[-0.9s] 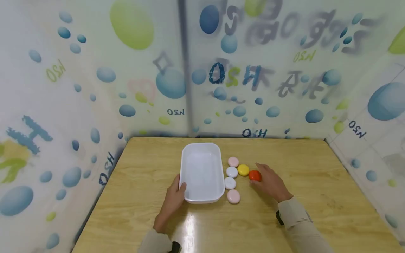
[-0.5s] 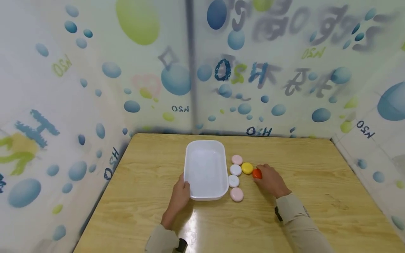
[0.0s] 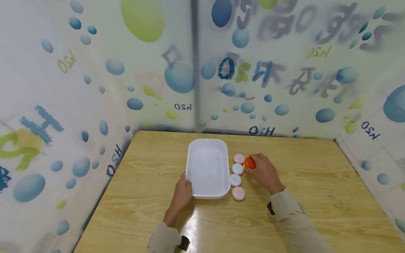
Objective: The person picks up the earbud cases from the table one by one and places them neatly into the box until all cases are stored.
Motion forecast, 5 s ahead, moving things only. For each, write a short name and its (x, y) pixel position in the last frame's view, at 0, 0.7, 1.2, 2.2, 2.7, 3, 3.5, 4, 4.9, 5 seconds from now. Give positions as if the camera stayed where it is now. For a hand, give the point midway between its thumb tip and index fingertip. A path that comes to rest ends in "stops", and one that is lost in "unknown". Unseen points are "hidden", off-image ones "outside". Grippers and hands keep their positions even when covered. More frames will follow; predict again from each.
orange-red earbud case: (250, 163) (222, 159) (210, 157) (203, 151) (198, 149) (200, 151) (204, 157) stops
right hand: (245, 163) (216, 160) (204, 158) (197, 152) (193, 150) (195, 152) (197, 150) (205, 144) (242, 155) (244, 157)

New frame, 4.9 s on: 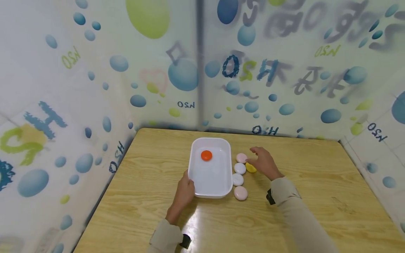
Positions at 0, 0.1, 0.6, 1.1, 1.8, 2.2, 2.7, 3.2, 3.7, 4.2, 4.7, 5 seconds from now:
yellow earbud case: (251, 167) (251, 167) (252, 165) (252, 166) (243, 152) (232, 149) (218, 149) (215, 151) (216, 152) (217, 156) (219, 159) (219, 159)
right hand: (245, 155) (247, 157) (248, 166) (247, 167) (238, 153) (228, 150) (214, 151) (212, 152) (213, 153) (212, 154) (221, 147) (231, 149)

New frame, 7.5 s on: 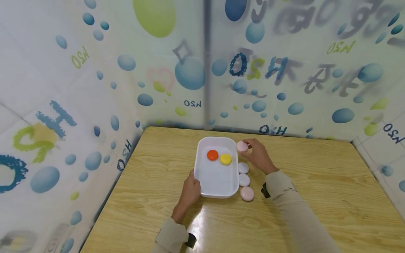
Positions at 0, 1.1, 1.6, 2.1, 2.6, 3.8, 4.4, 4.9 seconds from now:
pink earbud case: (242, 146) (219, 152) (215, 157) (213, 161) (211, 167) stops
right hand: (239, 147) (216, 153) (211, 159) (208, 164) (207, 163) (233, 153) (238, 163) (237, 166)

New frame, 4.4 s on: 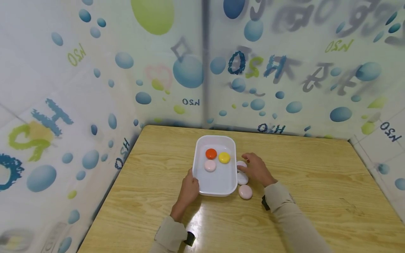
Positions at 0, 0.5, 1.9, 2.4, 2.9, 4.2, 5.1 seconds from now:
white earbud case: (241, 166) (241, 165) (241, 152) (233, 151) (225, 155) (222, 161) (222, 179)
right hand: (237, 162) (236, 165) (236, 153) (227, 153) (219, 156) (216, 161) (228, 156)

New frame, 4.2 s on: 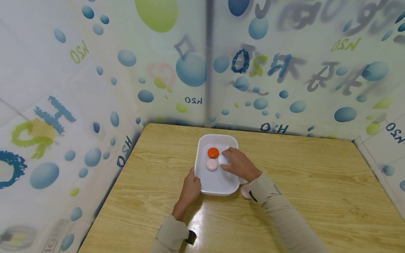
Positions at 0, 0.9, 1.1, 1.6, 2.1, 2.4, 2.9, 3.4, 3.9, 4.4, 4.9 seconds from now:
white earbud case: (224, 160) (224, 178) stops
white earbud case: (242, 180) (242, 180) (242, 180) (242, 180) (244, 177) (244, 176) (249, 163) (239, 158) (223, 161) (215, 169) (212, 172)
right hand: (218, 161) (231, 155) (237, 158) (238, 174) (235, 177) (236, 178) (244, 163) (234, 158) (217, 163) (210, 171) (207, 175)

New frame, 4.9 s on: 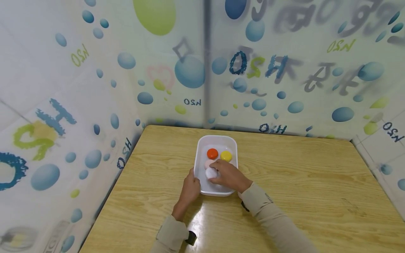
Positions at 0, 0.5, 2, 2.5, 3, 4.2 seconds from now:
pink earbud case: (245, 193) (245, 193) (245, 193) (246, 187) (246, 166) (226, 161)
right hand: (206, 175) (212, 169) (238, 195) (240, 188) (241, 167) (220, 161)

